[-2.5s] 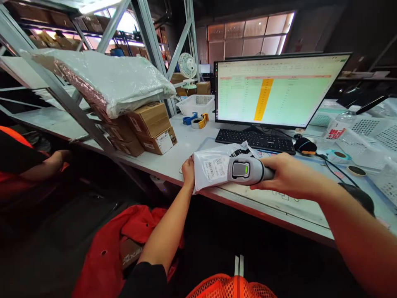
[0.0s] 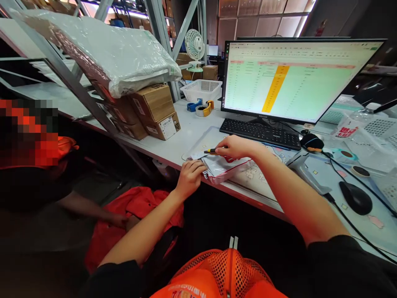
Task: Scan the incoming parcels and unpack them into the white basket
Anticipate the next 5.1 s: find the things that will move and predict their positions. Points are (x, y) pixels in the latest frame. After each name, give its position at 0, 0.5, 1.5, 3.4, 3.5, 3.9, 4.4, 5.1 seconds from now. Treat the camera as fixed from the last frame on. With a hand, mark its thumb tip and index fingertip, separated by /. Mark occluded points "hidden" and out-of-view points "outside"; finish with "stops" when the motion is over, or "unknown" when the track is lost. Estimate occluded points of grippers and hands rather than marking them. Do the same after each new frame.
gray barcode scanner: (308, 175) (308, 175) (308, 175) (308, 175) (308, 175) (301, 166) (266, 173) (307, 167)
white printed mailer bag: (220, 163) (221, 159) (197, 164) hidden hidden hidden hidden hidden
yellow and black utility knife: (217, 151) (291, 172) (282, 179) stops
flat glossy white product box: hidden hidden (216, 169) (227, 147) (229, 148) (227, 147) stops
left hand: (201, 172)/(209, 170) (188, 163)/(197, 162) (219, 190)/(212, 196) (216, 150)/(206, 145) (217, 150)/(206, 145) (216, 151)/(206, 146) (217, 152)/(205, 144) (214, 148)/(206, 144)
right hand: (217, 152)/(218, 158) (286, 172)/(285, 172) (206, 156)/(211, 150) unknown

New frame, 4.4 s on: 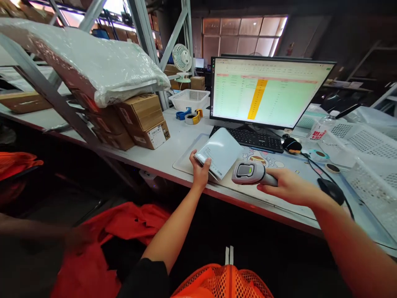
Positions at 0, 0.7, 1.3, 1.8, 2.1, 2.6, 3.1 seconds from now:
gray barcode scanner: (256, 175) (290, 168) stops
flat glossy white product box: (218, 153) (217, 152) (217, 154) (218, 156) (249, 168) hidden hidden
left hand: (209, 158)/(196, 152) (205, 154)/(197, 151) (204, 154)/(197, 152) (201, 157)/(195, 151) (200, 157)/(203, 150) (214, 157)/(215, 157) (180, 244)/(179, 229)
right hand: (259, 186)/(255, 181) (266, 155)/(272, 149) (254, 148)/(257, 145) (239, 142)/(236, 150) (275, 176)/(273, 172) unknown

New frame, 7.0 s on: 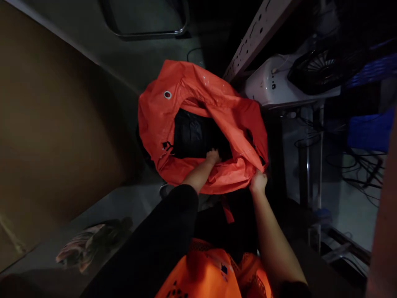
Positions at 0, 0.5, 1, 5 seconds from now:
red fabric sack: (202, 128) (208, 135) (219, 146) hidden
taped brown cardboard parcel: hidden (228, 157) (197, 139) outside
left hand: (226, 154)/(222, 147) (227, 161)/(228, 151) (190, 144)/(180, 131) outside

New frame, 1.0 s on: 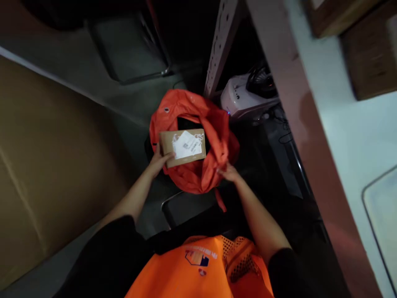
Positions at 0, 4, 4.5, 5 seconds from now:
taped brown cardboard parcel: (184, 147) outside outside outside
left hand: (178, 151)/(169, 142) outside unknown
right hand: (223, 159)/(227, 159) outside outside outside

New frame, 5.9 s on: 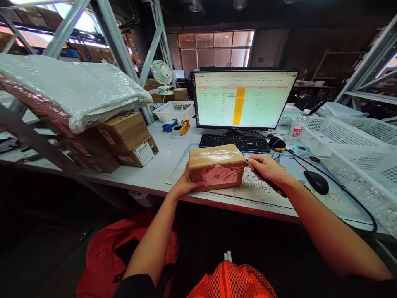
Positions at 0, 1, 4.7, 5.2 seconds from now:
yellow and black utility knife: (265, 177) (222, 153) (238, 179) (238, 179)
taped brown cardboard parcel: (216, 167) (201, 165) (208, 173) (212, 169)
left hand: (207, 182)/(199, 162) (202, 178)/(205, 151) (221, 175)/(210, 169) (223, 179)/(213, 171)
right hand: (247, 161)/(253, 168) (221, 153)/(223, 155) unknown

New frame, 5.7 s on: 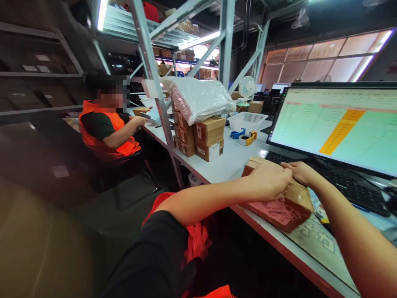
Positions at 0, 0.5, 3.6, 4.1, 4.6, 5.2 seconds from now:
thick white product box: hidden hidden hidden (277, 185) (289, 192) (300, 197)
left hand: (282, 194)/(284, 176) (290, 186)/(289, 183) unknown

